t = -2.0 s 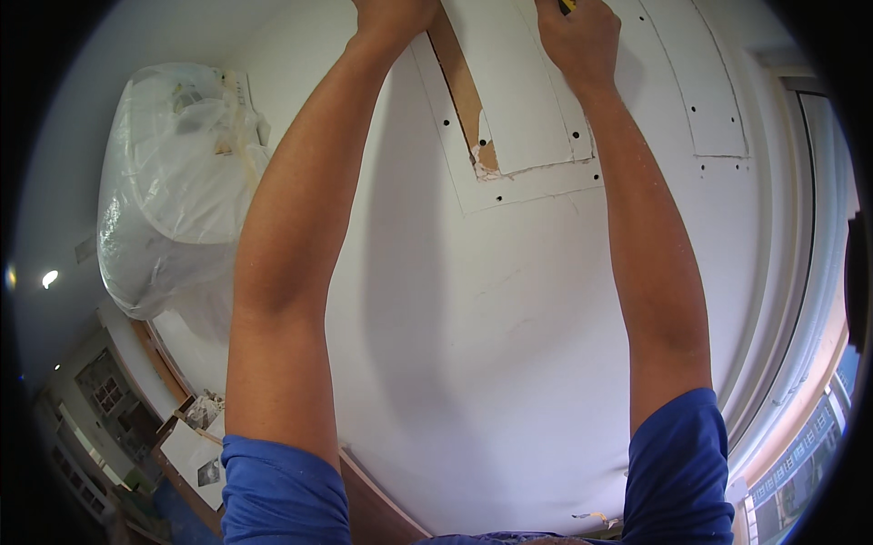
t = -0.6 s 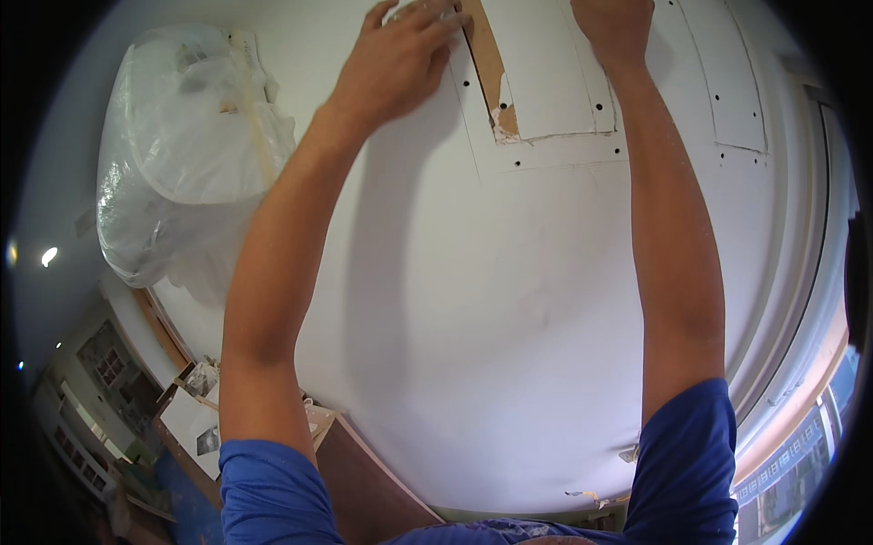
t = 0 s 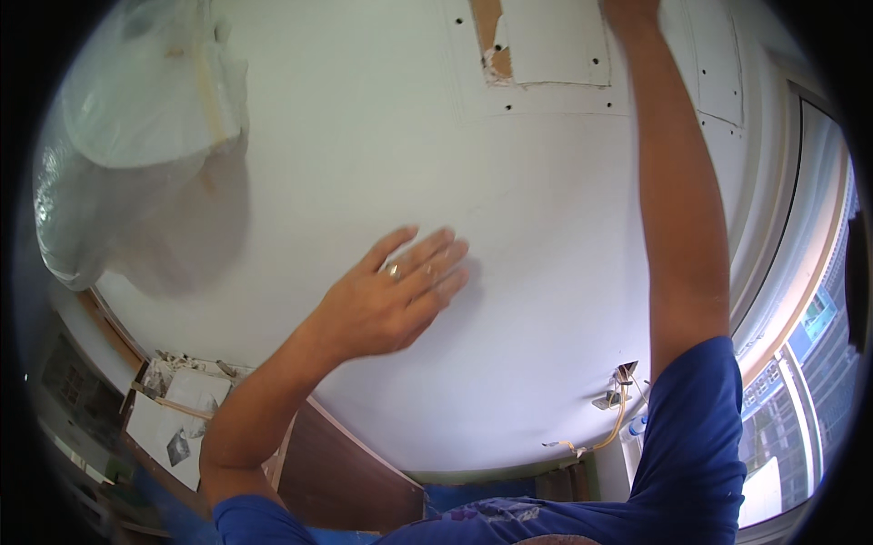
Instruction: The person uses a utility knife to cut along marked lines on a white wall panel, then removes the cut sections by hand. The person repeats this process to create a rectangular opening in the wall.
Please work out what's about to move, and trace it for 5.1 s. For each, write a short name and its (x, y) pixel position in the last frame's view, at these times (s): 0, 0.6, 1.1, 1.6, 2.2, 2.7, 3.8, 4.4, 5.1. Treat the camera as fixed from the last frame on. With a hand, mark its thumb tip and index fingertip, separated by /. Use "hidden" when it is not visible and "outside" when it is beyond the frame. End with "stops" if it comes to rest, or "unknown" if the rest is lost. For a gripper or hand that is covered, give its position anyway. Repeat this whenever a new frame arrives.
yellow utility knife: hidden (293, 388) (254, 408) stops
left hand: (431, 298)/(459, 274) (413, 467)/(410, 459) (405, 460)/(406, 457) (404, 461)/(412, 455) (408, 470)/(418, 446) (421, 470)/(423, 452) (393, 466)/(395, 447) stops
right hand: outside (355, 370)/(353, 350) (282, 392)/(284, 390) (244, 388)/(241, 378) (244, 404)/(237, 393) (314, 372)/(303, 357) (531, 93)/(532, 83) (503, 100)/(504, 84) (513, 85)/(503, 67)

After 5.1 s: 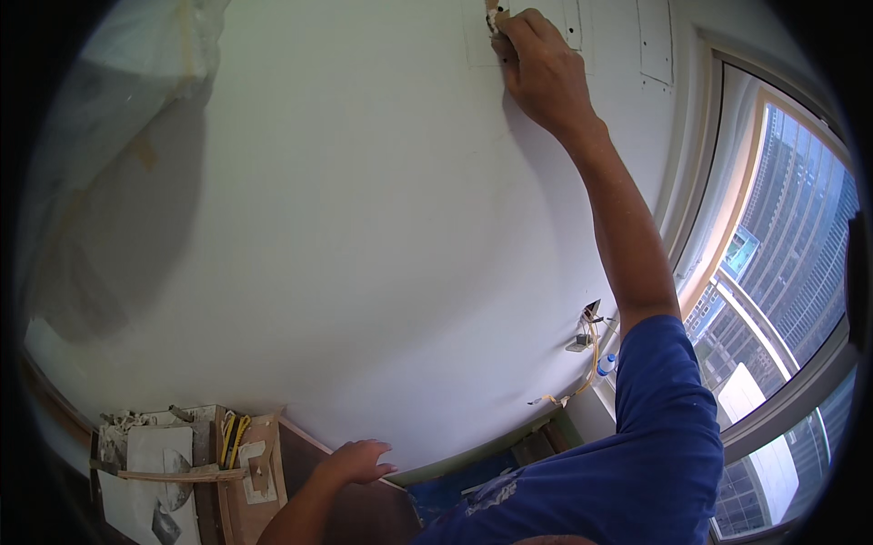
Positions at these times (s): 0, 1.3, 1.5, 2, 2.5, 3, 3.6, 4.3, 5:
long white drywall paper strip: (475, 11) (475, 11) (475, 11) (475, 11) (475, 11) (475, 11) outside outside hidden
right hand: (505, 41)/(496, 25) (515, 54)/(515, 42) (491, 48)/(500, 37) (483, 35)/(491, 41) (486, 35)/(492, 34) (487, 34)/(493, 34) (477, 27)/(482, 31) (484, 1)/(476, 34) unknown

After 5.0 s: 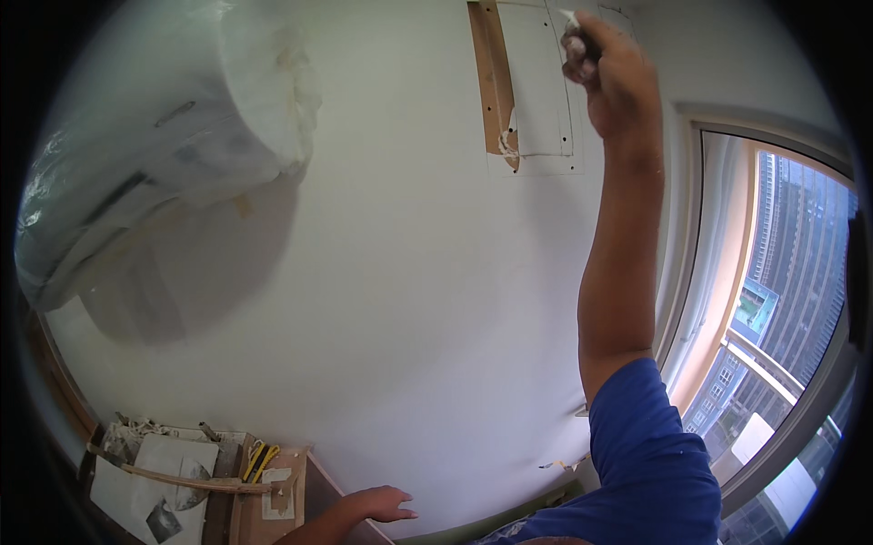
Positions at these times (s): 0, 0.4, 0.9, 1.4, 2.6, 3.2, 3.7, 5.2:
long white drywall paper strip: (532, 7) outside (498, 339) hidden hidden hidden hidden hidden
right hand: (578, 14)/(567, 31) (669, 8)/(653, 20) (530, 210)/(559, 215) outside outside outside outside (498, 151)/(496, 140)

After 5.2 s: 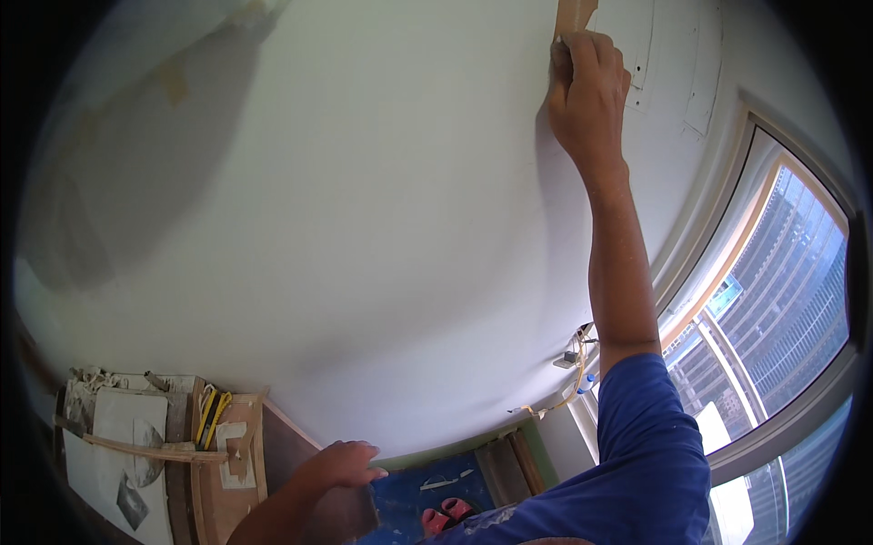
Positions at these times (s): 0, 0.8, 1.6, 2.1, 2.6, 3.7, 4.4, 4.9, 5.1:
brown-backed drywall paper strip: hidden hidden hidden (594, 79) (608, 79) (594, 92) (671, 116) (681, 118) (687, 104)
left hand: (383, 475)/(372, 456) (380, 475)/(368, 461) (380, 471)/(369, 452) (379, 471)/(367, 452) (379, 471)/(367, 452) (375, 471)/(364, 450) (369, 467)/(360, 444) (365, 464)/(355, 440) (362, 464)/(351, 440)
right hand: (559, 52)/(560, 38) (562, 63)/(562, 48) (564, 49)/(565, 44) (605, 83)/(604, 72) (618, 97)/(620, 98) (590, 89)/(599, 87) (709, 145)/(703, 143) (724, 143)/(715, 137) (734, 130)/(720, 119)

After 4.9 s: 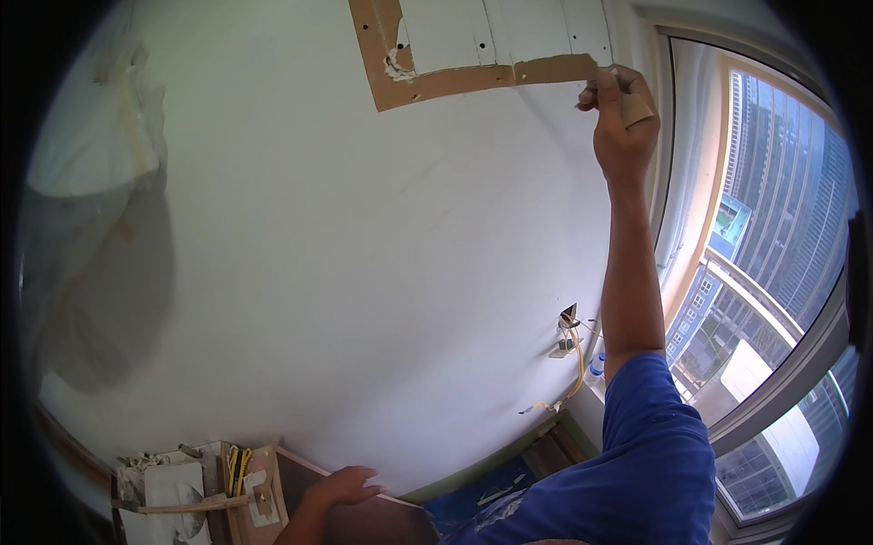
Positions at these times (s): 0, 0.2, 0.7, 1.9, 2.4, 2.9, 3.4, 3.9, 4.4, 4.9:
brown-backed drywall paper strip: (567, 68) (568, 51) (536, 254) hidden hidden hidden hidden hidden hidden hidden
right hand: (605, 71)/(596, 71) (607, 51)/(592, 48) (514, 185)/(510, 180) (521, 77)/(520, 70) (509, 72)/(509, 73) (513, 72)/(511, 74) (511, 70)/(509, 69) (493, 66)/(493, 70) (494, 61)/(494, 57) (500, 69)/(494, 55)

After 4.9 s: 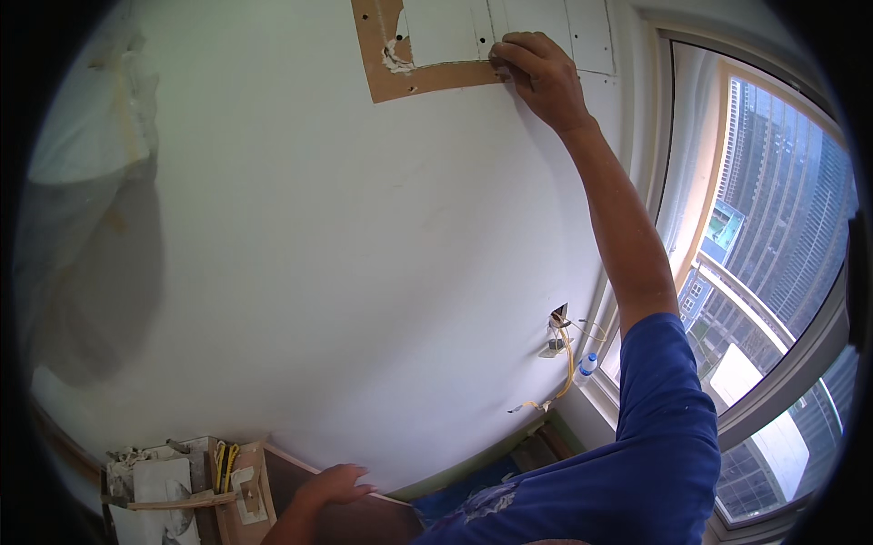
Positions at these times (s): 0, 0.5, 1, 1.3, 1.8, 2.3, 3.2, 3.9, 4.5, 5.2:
yellow utility knife: (224, 466) (224, 466) (224, 466) (224, 466) (224, 466) (222, 463) (443, 51) outside outside outside
small drywall paper scrap: (487, 48) (492, 50) (559, 3) (514, 134) hidden hidden hidden hidden hidden hidden
left hand: (375, 490)/(365, 471) (373, 489)/(364, 471) (379, 488)/(369, 473) (376, 491)/(366, 475) (395, 472)/(379, 464) (388, 475)/(375, 471) (377, 488)/(368, 467) (373, 485)/(361, 467) stops
right hand: (501, 65)/(496, 51) (508, 43)/(505, 36) (555, 6)/outside (538, 78)/(530, 66) (380, 232)/(366, 221) (221, 450)/(215, 444) (449, 87)/(453, 42) outside outside outside

